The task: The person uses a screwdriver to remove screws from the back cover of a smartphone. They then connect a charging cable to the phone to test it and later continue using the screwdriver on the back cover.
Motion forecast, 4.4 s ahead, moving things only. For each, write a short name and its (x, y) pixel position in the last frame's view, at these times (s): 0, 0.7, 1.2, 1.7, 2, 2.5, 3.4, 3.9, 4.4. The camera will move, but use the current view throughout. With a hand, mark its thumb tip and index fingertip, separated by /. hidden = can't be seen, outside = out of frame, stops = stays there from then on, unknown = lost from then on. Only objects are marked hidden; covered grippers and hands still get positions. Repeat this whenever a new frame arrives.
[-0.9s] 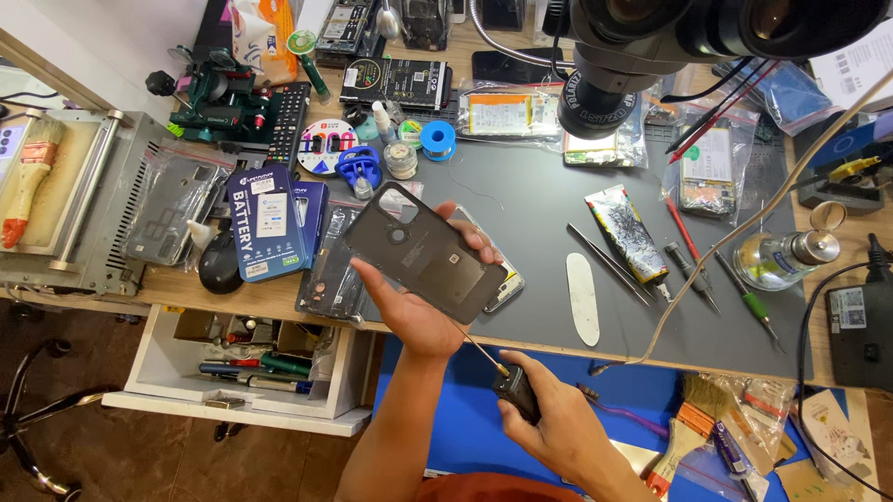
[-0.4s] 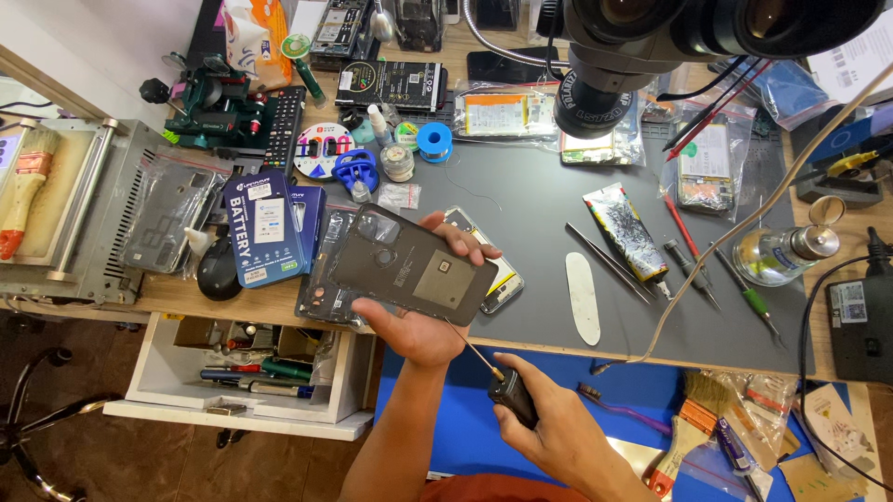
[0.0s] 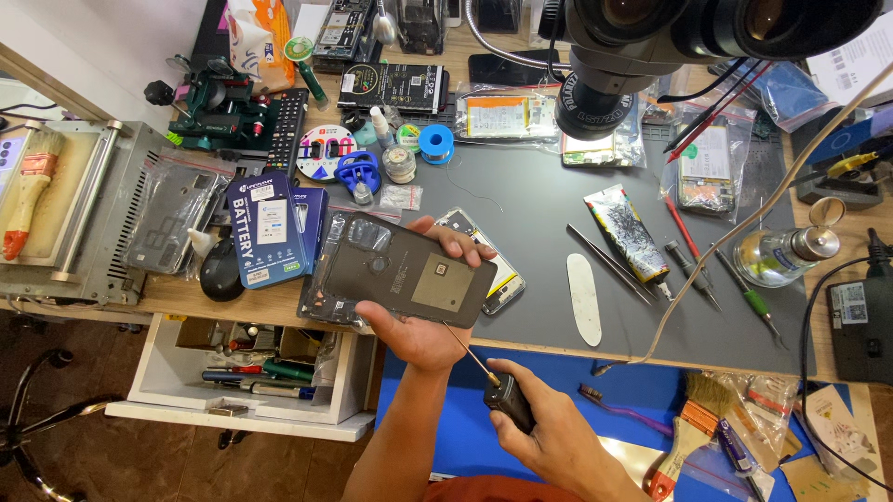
dark phone back cover: (409, 271) (464, 283) (419, 267) (420, 276) stops
black electric screwdriver with long thin bit: (508, 399) (561, 310) (534, 345) (530, 347) (522, 350) stops
left hand: (358, 307)/(428, 225) (466, 303)/(479, 275) (444, 278)/(453, 249) (446, 284)/(465, 257) (444, 284)/(461, 255) (444, 285)/(465, 257) (445, 286)/(457, 254) stops
right hand: (499, 419)/(489, 366) (525, 307)/(544, 279) (522, 352)/(518, 308) (516, 357)/(516, 312) (510, 361)/(511, 315) stops

